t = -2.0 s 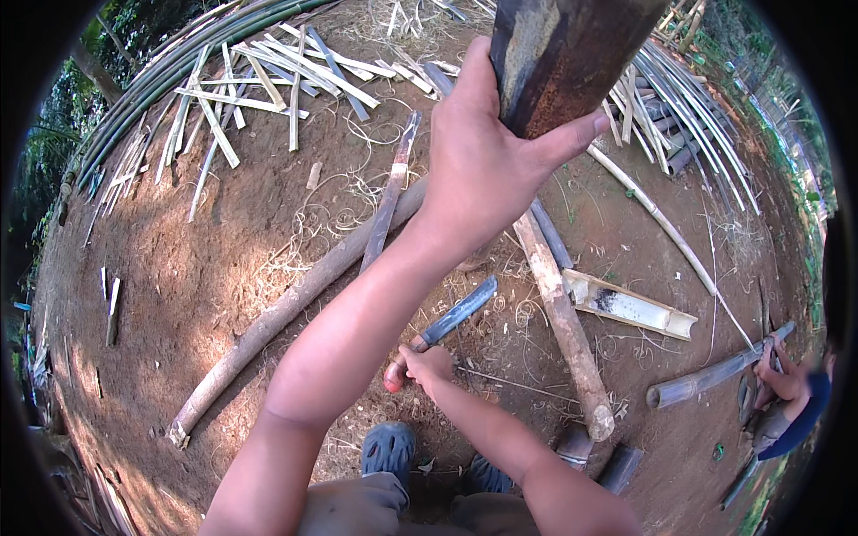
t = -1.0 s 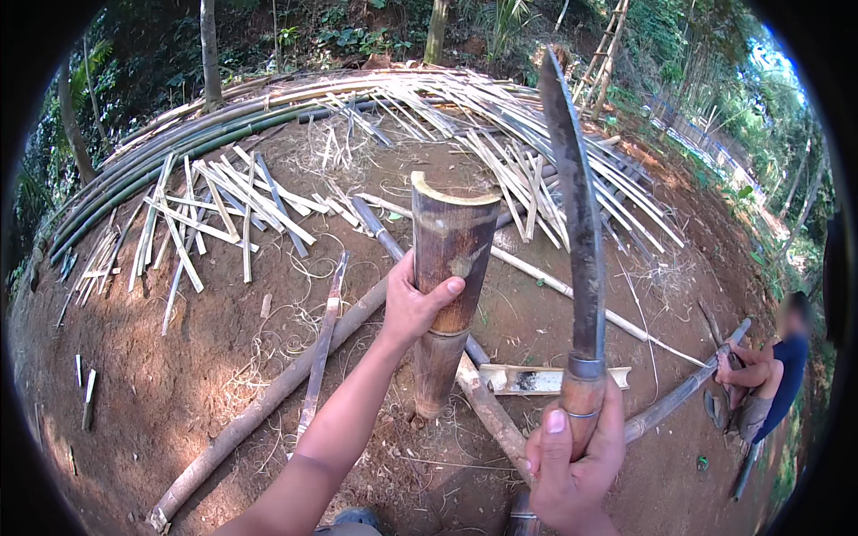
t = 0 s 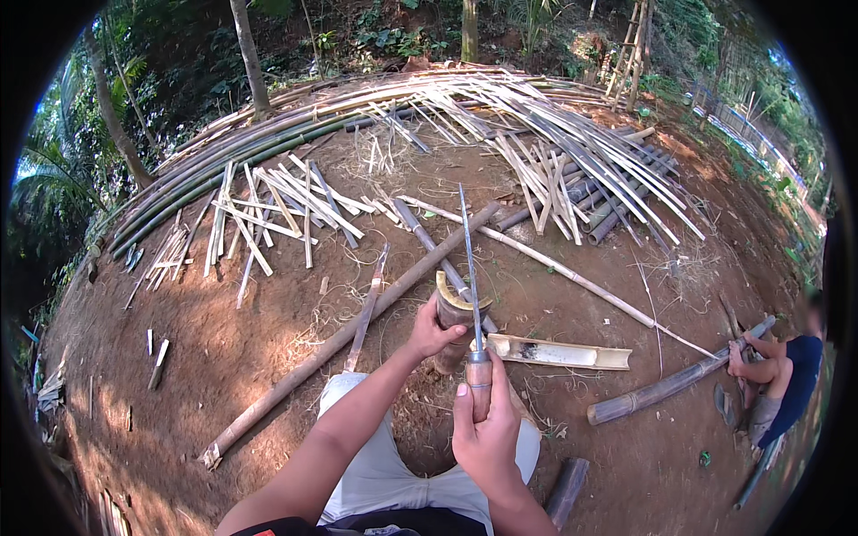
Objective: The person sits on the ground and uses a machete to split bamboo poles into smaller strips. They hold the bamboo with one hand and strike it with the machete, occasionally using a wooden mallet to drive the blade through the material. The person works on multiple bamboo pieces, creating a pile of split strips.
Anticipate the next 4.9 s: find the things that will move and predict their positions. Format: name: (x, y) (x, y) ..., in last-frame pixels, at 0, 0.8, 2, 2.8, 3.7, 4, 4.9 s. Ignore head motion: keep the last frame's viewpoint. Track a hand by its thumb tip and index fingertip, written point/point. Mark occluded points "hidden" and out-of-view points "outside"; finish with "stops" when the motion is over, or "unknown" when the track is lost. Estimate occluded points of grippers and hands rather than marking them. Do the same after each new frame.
machete with wooden handle: (476, 315) (463, 318) (442, 296) (416, 279) (420, 280) (422, 281) (437, 302)
dark half-round bamboo section: (453, 319) (452, 315) (454, 305) (437, 297) stops
thick wooden club: (517, 405) (517, 405) (517, 405) (517, 405) (501, 328) (504, 280) (415, 233)
left hand: (467, 332)/(455, 293) (467, 361)/(456, 380) (437, 335)/(429, 350) (404, 313)/(402, 333) (418, 320)/(409, 336) (424, 317)/(415, 343) (444, 323)/(422, 337)
right hand: (461, 394)/(489, 359) (436, 391)/(479, 344) (450, 298)/(461, 292) (508, 397)/(522, 384) (529, 393)/(545, 377) (539, 388)/(562, 358) (579, 322)/(581, 272)

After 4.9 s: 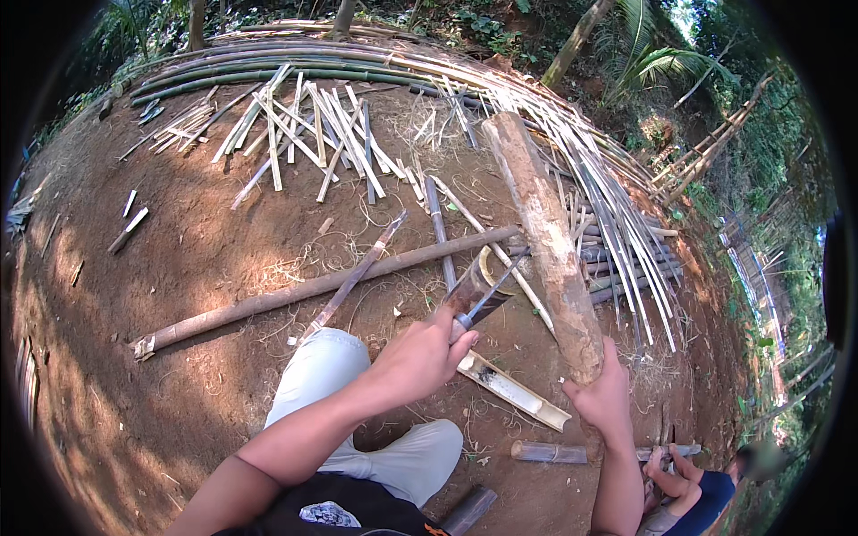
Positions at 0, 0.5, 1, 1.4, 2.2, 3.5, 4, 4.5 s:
machete with wooden handle: (473, 311) (477, 308) (472, 295) (468, 303) (452, 296) (457, 344) (445, 349) (430, 357)
thick wooden club: (559, 275) (639, 230) (713, 233) (552, 257) (617, 242) (636, 239) (550, 299) (502, 335)
left hand: (473, 333)/(442, 335) (470, 337)/(444, 339) (460, 332)/(434, 329) (457, 335)/(434, 332) (441, 329)/(421, 330) (452, 359)/(435, 355) (444, 362)/(431, 357) (426, 370)/(413, 367)
right hand: (574, 381)/(594, 341) (604, 359)/(639, 318) (639, 343)/(685, 312) (570, 372)/(596, 326) (598, 321)/(632, 282) (586, 350)/(621, 320) (543, 367)/(567, 339) (499, 386)/(526, 363)

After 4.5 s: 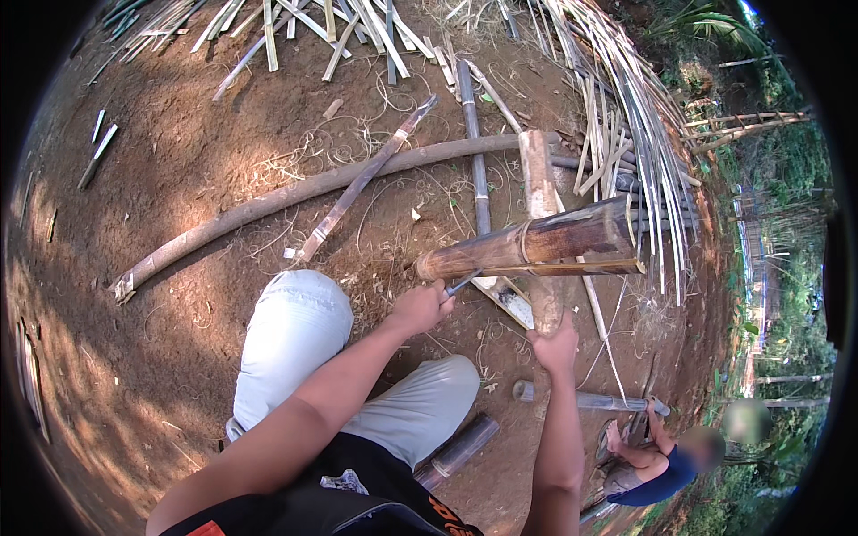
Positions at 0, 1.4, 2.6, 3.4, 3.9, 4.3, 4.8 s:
machete with wooden handle: (457, 285) (431, 268) (425, 279) (424, 279) (417, 277) (412, 285) (412, 285)
dark half-round bamboo section: (526, 245) (526, 245) (526, 245) (526, 245) (526, 245) (515, 233) (467, 200)
thick wooden club: (546, 275) (506, 316) (465, 306) stops
narrow dark bamboo slat: hidden (522, 283) (522, 283) (522, 283) (537, 281) (508, 279) (531, 308)
left hand: (453, 302)/(436, 295) (412, 280)/(405, 273) (410, 289)/(403, 285) (411, 287)/(403, 286) (422, 279)/(410, 249) (563, 253)/(551, 179) (517, 138)/(501, 115)
right hand: (532, 333)/(564, 308) (471, 344)/(501, 335) (444, 335)/(473, 326) (450, 331)/(478, 324) (530, 267)/(534, 265) (481, 259)/(496, 256) (511, 277)/(506, 294)

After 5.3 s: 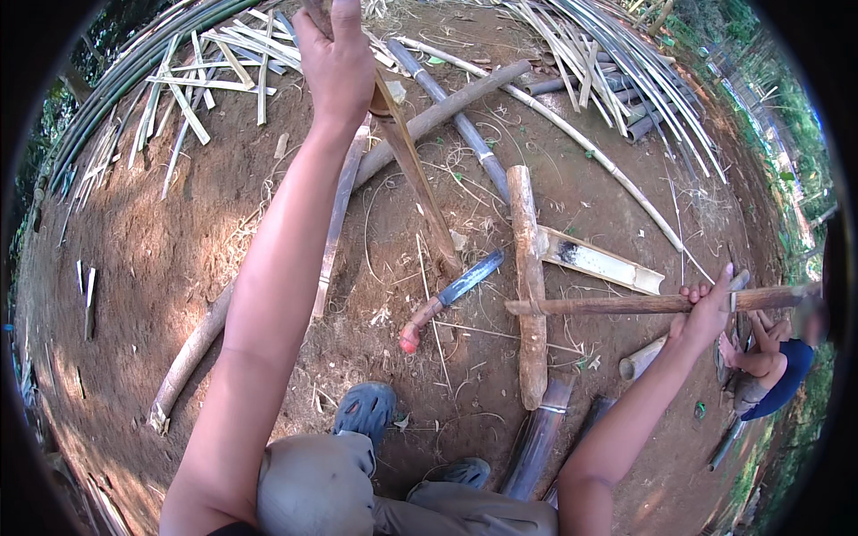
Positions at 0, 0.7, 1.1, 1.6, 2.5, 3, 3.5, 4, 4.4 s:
machete with wooden handle: (454, 289) (454, 289) (454, 289) (454, 289) (617, 279) (690, 111) (680, 110) (674, 121) (679, 114)
dark half-round bamboo section: (387, 118) (429, 96) (424, 97) (468, 154) (550, 109) (550, 95) (553, 92) (560, 95) (567, 135)
narrow dark bamboo slat: (677, 304) (408, 338) (359, 211) stops
left hand: outside/(345, 9) outside outside outside (610, 94)/(520, 22) (596, 109)/(524, 41) (601, 108)/(528, 47) (616, 119)/(541, 47) (561, 128)/(523, 83)
right hand: (723, 266)/(706, 283) (386, 317)/(398, 329) (392, 234)/(408, 223) (460, 308)/(469, 323) (587, 334)/(609, 300) (646, 245)/(704, 141) (637, 242)/(702, 146) (636, 255)/(684, 156) (632, 261)/(662, 164)

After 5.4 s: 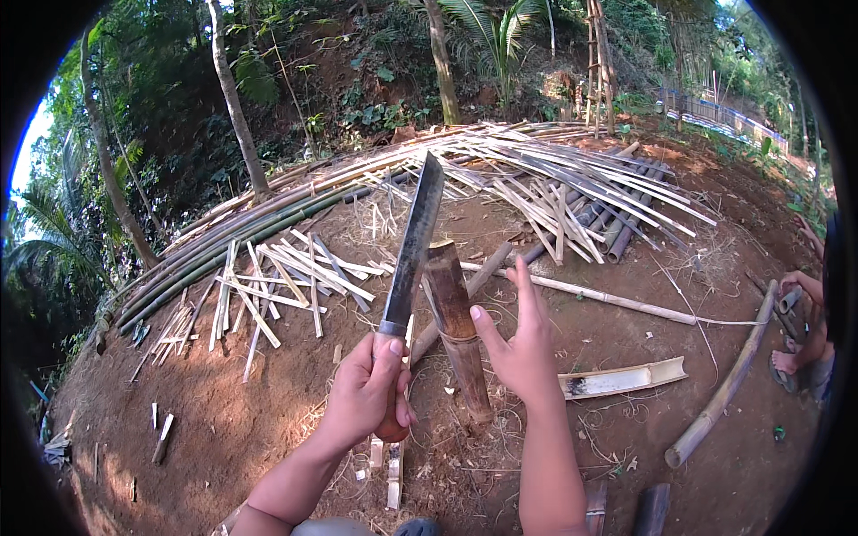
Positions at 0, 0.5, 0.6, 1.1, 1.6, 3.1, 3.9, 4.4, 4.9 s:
machete with wooden handle: (402, 292) (401, 295) (405, 295) (403, 296) (404, 297) (424, 311) (439, 335) (443, 346) (447, 373)
dark half-round bamboo section: (457, 331) (457, 337) (459, 337) (459, 340) (461, 343) (500, 322) stops
thick wooden club: (540, 427) (540, 427) (540, 427) (540, 427) hidden (568, 235) (593, 249) (690, 165) (677, 170)
left hand: (392, 345)/(400, 357) (390, 346)/(395, 363) (393, 347)/(394, 366) (390, 346)/(387, 369) (392, 347)/(390, 367) (415, 356)/(398, 361) (428, 378)/(405, 383) (438, 388)/(415, 394) (442, 405)/(419, 408)
right hand: (469, 317)/(498, 275) (447, 316)/(463, 296) (448, 317)/(465, 297) (452, 317)/(469, 298) (462, 333)/(480, 301) (658, 350)/(663, 288) (657, 375)/(671, 319) (665, 337)/(682, 304) (657, 356)/(680, 320)

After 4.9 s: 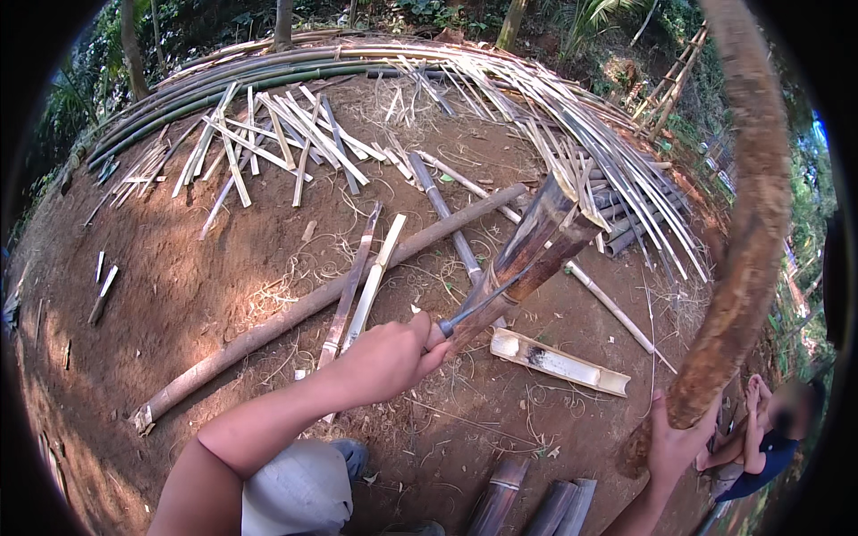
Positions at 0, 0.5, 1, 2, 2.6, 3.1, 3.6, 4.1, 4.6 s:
machete with wooden handle: (465, 315) (452, 318) (444, 342) (430, 341) hidden hidden hidden (411, 313) (438, 330)
thick wooden club: (753, 255) (556, 333) (558, 344) (478, 384) (426, 423) (442, 428) (449, 423) (466, 445) (601, 404)
left hand: (446, 348)/(417, 340) (436, 343)/(415, 337) (430, 364)/(410, 357) (411, 359)/(392, 353) (434, 346)/(416, 340) (468, 358)/(452, 354) (421, 328)/(409, 329) (396, 321)/(376, 324) (428, 334)/(407, 332)
right hand: (660, 393)/(692, 375) (553, 425)/(578, 400) (550, 422)/(578, 401) (460, 427)/(491, 421) (404, 452)/(422, 460) (418, 454)/(447, 459) (430, 455)/(467, 452) (446, 457)/(475, 453) (572, 405)/(622, 402)

